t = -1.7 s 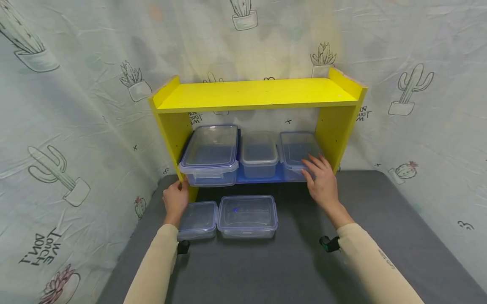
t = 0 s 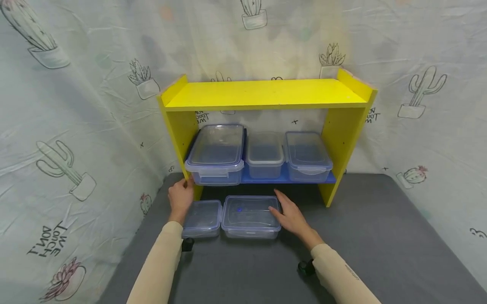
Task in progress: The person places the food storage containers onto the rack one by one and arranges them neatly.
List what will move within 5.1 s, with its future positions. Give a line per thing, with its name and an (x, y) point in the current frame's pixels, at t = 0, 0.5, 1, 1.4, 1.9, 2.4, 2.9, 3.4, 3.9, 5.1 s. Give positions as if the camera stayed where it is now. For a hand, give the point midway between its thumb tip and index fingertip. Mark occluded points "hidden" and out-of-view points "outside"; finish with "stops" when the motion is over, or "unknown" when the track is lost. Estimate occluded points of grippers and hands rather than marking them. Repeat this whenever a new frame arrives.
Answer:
deep clear container with blue vent: (251, 216) (256, 218) (263, 219) (264, 220) (262, 229) (262, 237) (263, 239) (264, 237) (273, 209) (275, 126)
right hand: (271, 201) (276, 205) (284, 214) (283, 217) (281, 223) (281, 233) (283, 236) (287, 232) (301, 203) (316, 121)

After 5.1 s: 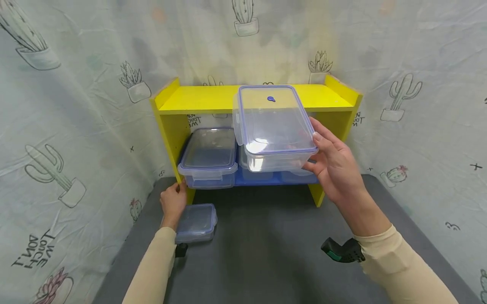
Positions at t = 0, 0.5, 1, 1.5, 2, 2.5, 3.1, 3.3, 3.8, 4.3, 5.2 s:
deep clear container with blue vent: (274, 128) (268, 108) (259, 95) (258, 94) (257, 93) (249, 90) (236, 87) (230, 88) (220, 87) stops
right hand: (310, 124) (298, 99) (289, 81) (302, 83) (278, 85) (265, 84) (251, 81) (244, 81) (240, 81) (246, 115) (209, 204)

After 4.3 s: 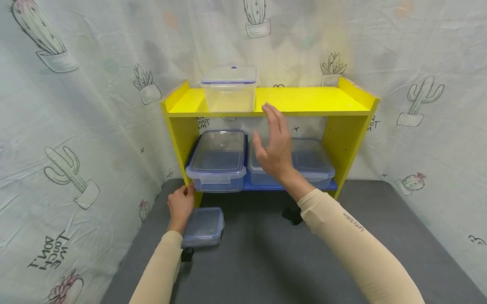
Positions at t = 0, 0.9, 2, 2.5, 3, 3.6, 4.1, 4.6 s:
small clear container with blue rim: (202, 226) (202, 226) (206, 225) (214, 225) (217, 228) (225, 239) (235, 248) (243, 248)
right hand: (256, 118) (216, 207) (222, 213) (234, 217) (233, 219) (237, 229) (248, 234) (256, 238)

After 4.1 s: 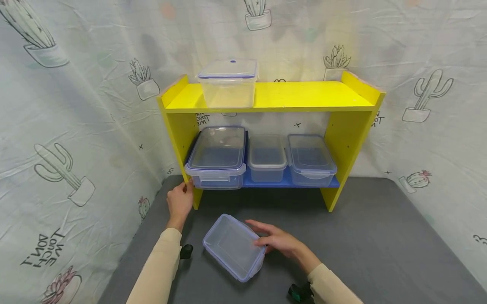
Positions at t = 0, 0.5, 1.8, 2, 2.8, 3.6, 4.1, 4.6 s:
small clear container with blue rim: (234, 247) (243, 247) (286, 188) (299, 172) (300, 109) (296, 90) (295, 91) (290, 87)
right hand: (248, 232) (256, 237) (309, 192) (324, 177) (329, 107) (324, 77) (327, 78) (311, 75)

